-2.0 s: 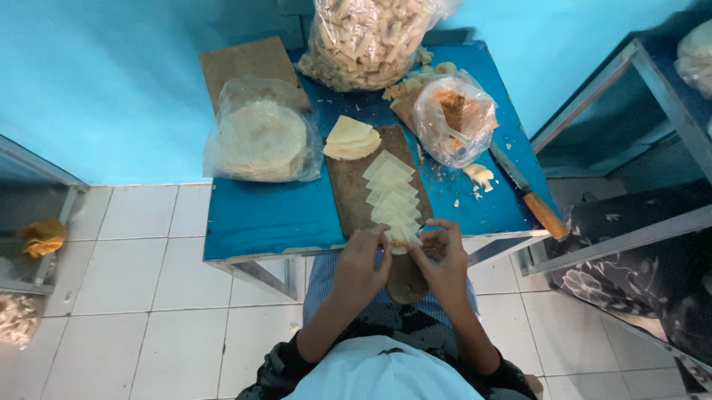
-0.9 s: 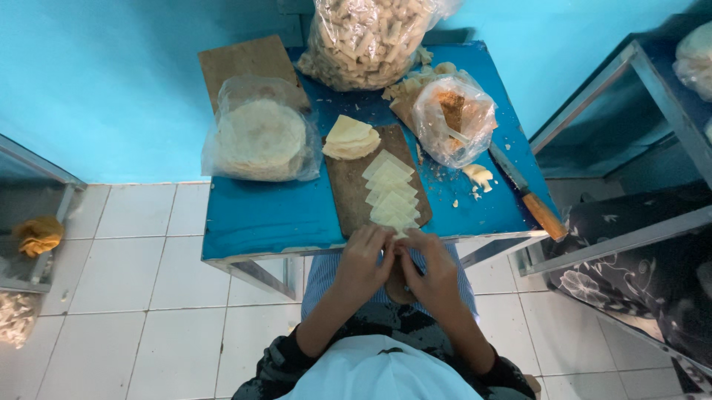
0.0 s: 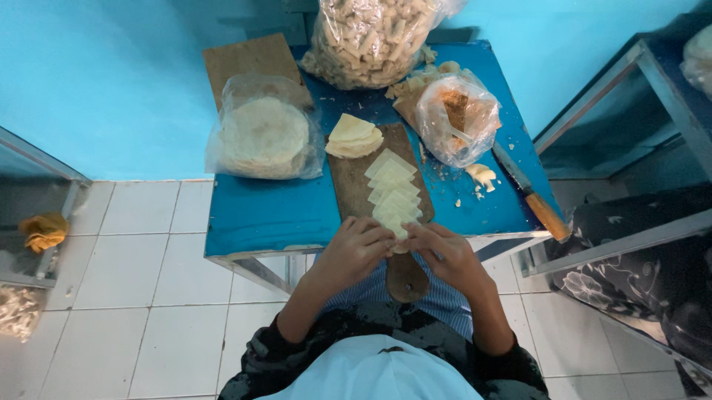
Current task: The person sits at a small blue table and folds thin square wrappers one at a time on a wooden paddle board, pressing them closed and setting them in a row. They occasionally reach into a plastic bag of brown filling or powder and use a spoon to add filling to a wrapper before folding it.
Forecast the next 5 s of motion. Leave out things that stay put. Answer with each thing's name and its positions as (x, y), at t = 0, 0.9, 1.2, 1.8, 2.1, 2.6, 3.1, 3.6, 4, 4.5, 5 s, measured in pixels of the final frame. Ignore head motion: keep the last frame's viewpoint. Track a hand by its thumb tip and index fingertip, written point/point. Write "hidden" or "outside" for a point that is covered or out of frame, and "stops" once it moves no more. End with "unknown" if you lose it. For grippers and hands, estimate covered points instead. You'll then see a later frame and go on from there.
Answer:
thin pale pastry wrapper: (398, 231) (399, 226) (400, 219) (399, 221) (398, 219) (397, 218) (395, 215) (392, 209) (402, 199) (404, 215) hidden
left hand: (385, 256)/(394, 244) (395, 242)/(394, 236) (394, 236)/(395, 231) (391, 241)/(392, 235) (392, 240)/(392, 234) (390, 231)/(389, 226) (389, 230)/(387, 221) (388, 218)/(388, 202) (385, 216)/(380, 193) (406, 223)/(381, 182) (372, 214)/(361, 195)
right hand: (417, 249)/(410, 238) (406, 240)/(417, 205) (404, 236)/(412, 184) (409, 241)/(407, 209) (403, 239)/(404, 202) (405, 230)/(400, 189) (401, 230)/(400, 194) (399, 226)/(397, 196) (409, 206)/(434, 169) (422, 207)/(436, 169) outside

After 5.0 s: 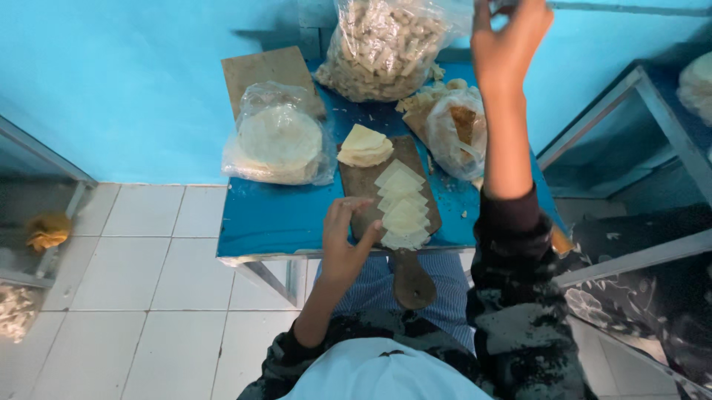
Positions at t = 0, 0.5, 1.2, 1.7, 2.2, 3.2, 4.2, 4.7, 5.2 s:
small white plastic spoon: (468, 149) (468, 149) (471, 139) (493, 142) (492, 141) (426, 228) (488, 151) (464, 147) (464, 147)
left hand: (378, 223)/(369, 204) (396, 247)/(381, 233) (392, 242)/(384, 234) (389, 238)/(385, 227) (385, 237)/(383, 224) (385, 232)/(379, 218) (392, 234)/(393, 223) (396, 242)/(397, 232) (400, 242)/(398, 231)
right hand: (486, 10)/outside (469, 157)/(479, 140) (470, 140)/(476, 119) (519, 144)/(533, 128) (520, 144)/(536, 129) (456, 229)/(471, 213) (505, 159)/(526, 140) (413, 240)/(435, 218) (409, 243)/(422, 223)

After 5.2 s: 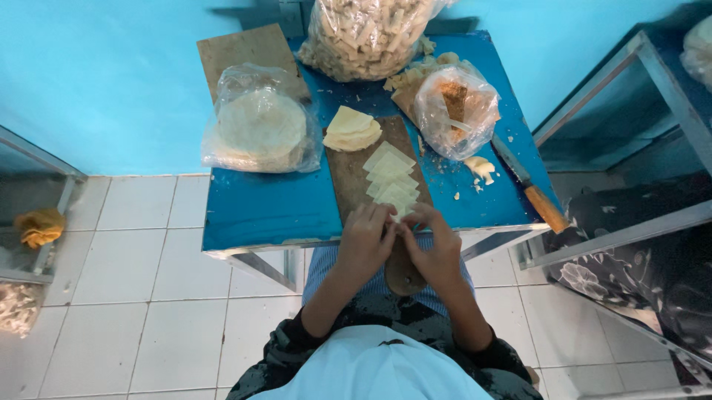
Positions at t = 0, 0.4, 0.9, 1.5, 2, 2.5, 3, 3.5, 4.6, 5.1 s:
thin pale pastry wrapper: (397, 219) (398, 217) (396, 213) (395, 207) (394, 206) (392, 205) (392, 206) (392, 204) (388, 208) (387, 209)
right hand: (403, 227)/(416, 206) (407, 234)/(409, 216) (404, 230)/(409, 201) (401, 220)/(402, 187) (402, 225)/(402, 199) (407, 216)/(393, 188) (403, 214)/(396, 192) (404, 213)/(398, 189) (399, 223)/(400, 205) (399, 224)/(395, 209)

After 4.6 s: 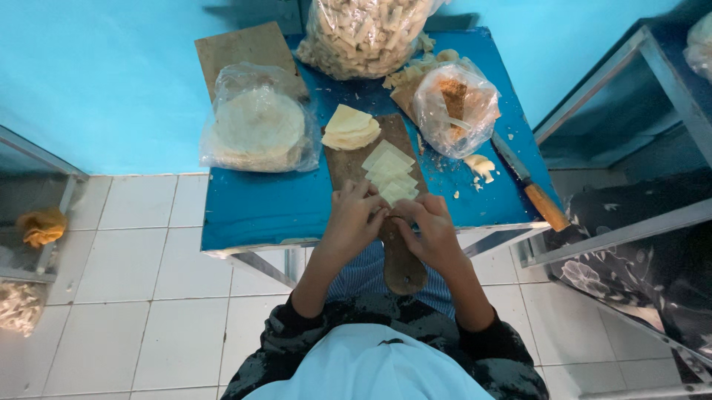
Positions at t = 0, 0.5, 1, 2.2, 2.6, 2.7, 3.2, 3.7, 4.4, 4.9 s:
thin pale pastry wrapper: (388, 207) (387, 207) (386, 206) (392, 197) (390, 194) (391, 194) (386, 189) (403, 187) (535, 118) hidden
left hand: (385, 214)/(385, 210) (384, 214)/(383, 208) (383, 214)/(382, 209) (388, 212)/(385, 206) (387, 209)/(385, 202) (386, 209)/(385, 203) (382, 193)/(380, 179) (397, 201)/(388, 171) (368, 179)/(351, 159) (370, 186)/(356, 165)
right hand: (399, 221)/(400, 204) (399, 223)/(395, 208) (396, 221)/(392, 208) (399, 212)/(394, 179) (398, 206)/(390, 175) (398, 203)/(392, 175) (397, 206)/(389, 178) (411, 194)/(429, 155) (530, 121)/(592, 110) (477, 65)/(486, 40)

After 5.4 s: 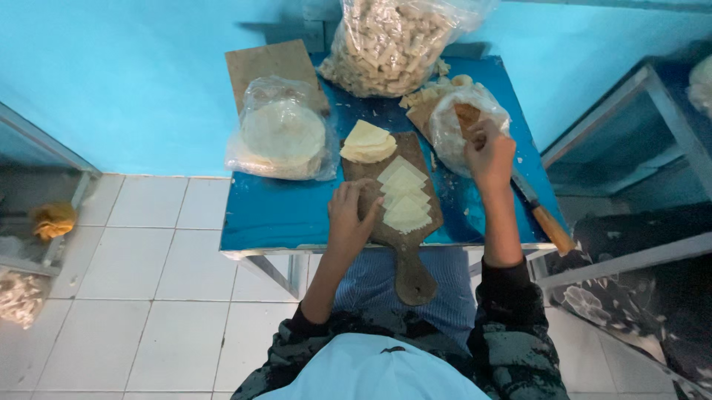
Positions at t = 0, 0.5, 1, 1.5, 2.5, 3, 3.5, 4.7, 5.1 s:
small white plastic spoon: (472, 143) (469, 135) (478, 135) (495, 138) (429, 213) (429, 213) (428, 213) (479, 176) (466, 146)
left hand: (382, 201)/(370, 182) (382, 203)/(371, 184) (384, 204)/(373, 186) (389, 226)/(374, 207) (388, 224)/(384, 218) (389, 223)/(387, 209) (390, 224)/(388, 206) (387, 223)/(386, 203) (394, 220)/(395, 208)
right hand: (471, 143)/(474, 131) (465, 132)/(467, 118) (501, 133)/(512, 123) (527, 143)/(542, 136) (460, 220)/(472, 212) (460, 218)/(474, 209) (461, 218)/(473, 211) (515, 182)/(530, 179) (451, 196)/(468, 170)

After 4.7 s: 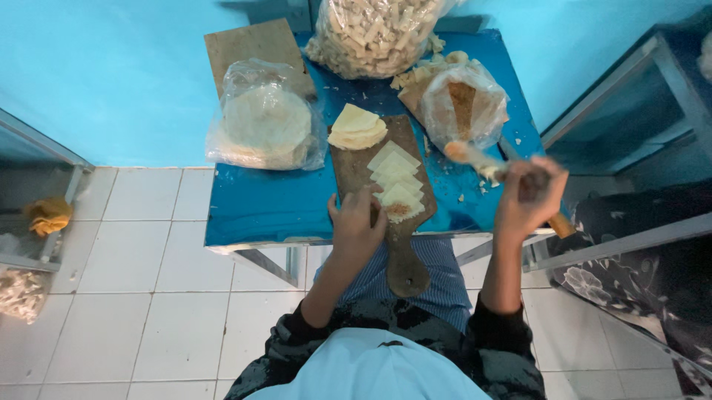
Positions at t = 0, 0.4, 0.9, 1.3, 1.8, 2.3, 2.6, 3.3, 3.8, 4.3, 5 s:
thin pale pastry wrapper: (402, 207) (404, 205) (406, 204) (407, 205) (405, 202) (401, 200) (401, 197) (398, 190) (399, 192) (403, 199) (401, 200)
small white plastic spoon: (476, 159) (463, 128) stops
left hand: (382, 211)/(380, 190) (389, 208)/(390, 195) (394, 214)/(398, 209) (394, 213)/(395, 209) (394, 210)/(399, 199) (397, 219)/(398, 209) (395, 214)/(395, 209) (390, 201)/(392, 203) (390, 209)/(392, 203) stops
right hand: (513, 164)/(530, 161) (447, 181)/(464, 154) (419, 208)/(434, 173) (422, 205)/(437, 172) (410, 214)/(426, 184) (412, 215)/(411, 186) (410, 213)/(418, 175) (409, 203)/(403, 166) (398, 211)/(400, 176) (403, 211)/(405, 168) (418, 224)/(409, 205)

